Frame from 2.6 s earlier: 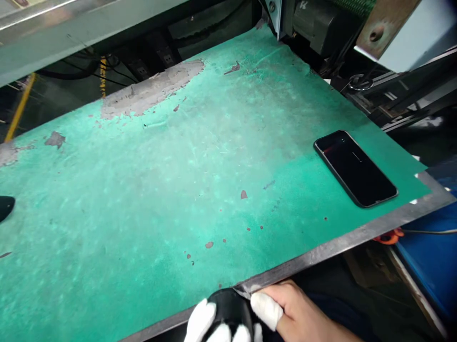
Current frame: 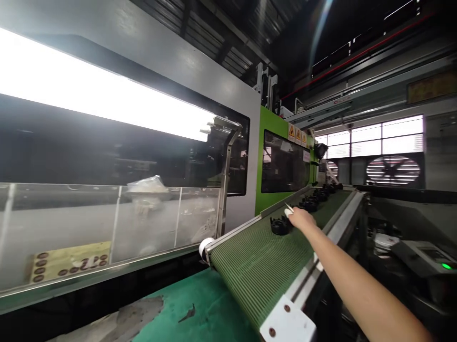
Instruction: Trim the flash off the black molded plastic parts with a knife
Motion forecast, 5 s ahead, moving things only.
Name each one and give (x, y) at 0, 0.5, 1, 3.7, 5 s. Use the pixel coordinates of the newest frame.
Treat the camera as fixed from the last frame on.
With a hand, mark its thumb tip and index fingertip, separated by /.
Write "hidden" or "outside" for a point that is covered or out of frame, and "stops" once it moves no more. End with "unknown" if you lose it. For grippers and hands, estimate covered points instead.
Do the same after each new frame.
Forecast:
small trimming knife: (289, 207) (276, 331) hidden outside hidden
round black molded plastic part: (281, 226) (260, 231) hidden hidden hidden
right hand: (283, 215)/(287, 214) (267, 221)/(270, 220) unknown

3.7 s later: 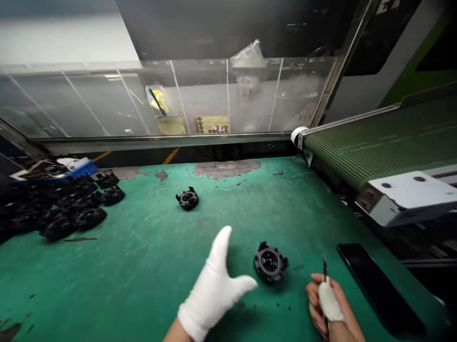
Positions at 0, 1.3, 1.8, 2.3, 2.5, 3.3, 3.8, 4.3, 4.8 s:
small trimming knife: (325, 270) (300, 290) (277, 302) (295, 258) (277, 287) (264, 306) (258, 307) (257, 307) (257, 301)
round black molded plastic part: (271, 263) (253, 310) (254, 314) (255, 317) (232, 318) (239, 316) (241, 317) stops
left hand: (239, 271)/(223, 228) (241, 312)/(241, 269) (260, 330)/(241, 276) (240, 331)/(242, 281) (225, 315)/(216, 273) outside/(233, 275) outside/(236, 279) outside/(236, 281) outside/(236, 282)
right hand: (325, 285)/(312, 279) (329, 308)/(305, 294) (295, 305)/(280, 297) (313, 267)/(297, 258) (298, 298)/(283, 290) (287, 307)/(271, 299) (283, 310)/(263, 299) (285, 312)/(265, 300) (283, 315)/(265, 295)

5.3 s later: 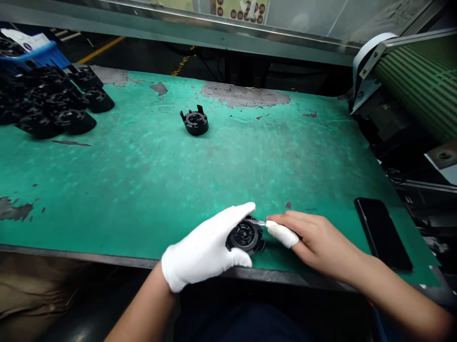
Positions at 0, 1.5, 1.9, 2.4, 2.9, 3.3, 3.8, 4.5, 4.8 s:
small trimming knife: (261, 223) (251, 222) (255, 232) (254, 233) (255, 232) (257, 230) (258, 234) (256, 219) (261, 237)
left hand: (247, 260)/(249, 205) (260, 240)/(231, 203) (261, 243)/(231, 204) (261, 241)/(232, 204) (260, 243)/(234, 203) stops
right hand: (285, 232)/(267, 223) (282, 230)/(266, 221) (275, 243)/(267, 248) (276, 250)/(266, 253) (279, 248)/(267, 251) (290, 246)/(281, 251) (290, 242)/(279, 246) (282, 218)/(270, 219) (287, 240)/(279, 246)

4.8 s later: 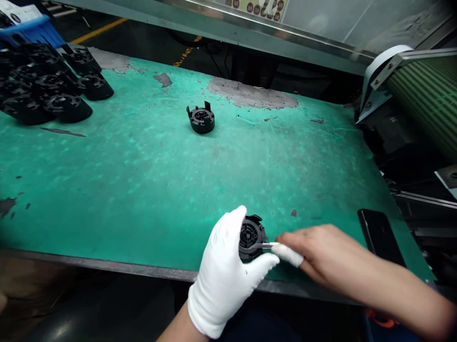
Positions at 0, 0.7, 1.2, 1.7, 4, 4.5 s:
small trimming knife: (266, 245) (266, 240) (289, 238) (276, 233) (294, 226) (272, 233)
round black molded plastic part: (251, 237) (250, 238) (261, 239) (259, 237) (260, 230) (253, 234)
left hand: (268, 255)/(242, 212) (269, 252)/(241, 210) (266, 282)/(237, 237) (271, 256)/(247, 214) (263, 241)/(248, 207) (266, 253)/(244, 209)
right hand: (294, 250)/(285, 255) (285, 260)/(273, 262) (283, 248)/(269, 235) (300, 248)/(279, 233) (310, 248)/(288, 224) (302, 254)/(274, 233)

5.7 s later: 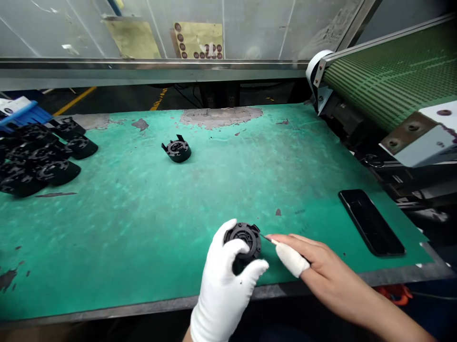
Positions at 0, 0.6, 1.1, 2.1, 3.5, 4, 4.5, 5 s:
small trimming knife: (271, 240) (259, 240) (263, 235) (273, 243) (264, 266) (264, 258) (264, 260) (265, 264)
round black molded plastic part: (243, 245) (244, 242) (247, 244) (245, 246) (246, 252) stops
left hand: (257, 259)/(247, 241) (259, 255)/(234, 222) (267, 253)/(240, 225) (264, 262)/(241, 225) (266, 267)/(236, 229) (267, 267)/(243, 231) (268, 268)/(239, 229) (271, 268)/(242, 229)
right hand: (288, 255)/(265, 240) (289, 251)/(266, 234) (288, 248)/(270, 235) (293, 249)/(279, 240) (298, 285)/(266, 274) (294, 275)/(266, 264) (296, 277)/(266, 265) (299, 281)/(268, 271)

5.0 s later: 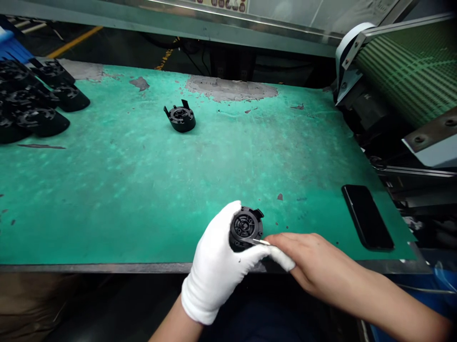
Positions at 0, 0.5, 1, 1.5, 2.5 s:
small trimming knife: (260, 241) (282, 225) (255, 241) (258, 230) (254, 229)
round black molded plastic part: (246, 229) (231, 224) (235, 234) (240, 234) (243, 235)
left hand: (268, 244)/(244, 205) (225, 227)/(220, 194) (249, 247)/(227, 204) (252, 241)/(228, 209) (256, 239)/(229, 211)
right hand: (292, 260)/(262, 247) (309, 241)/(282, 230) (286, 245)/(260, 235) (285, 241)/(264, 225) (280, 241)/(262, 224)

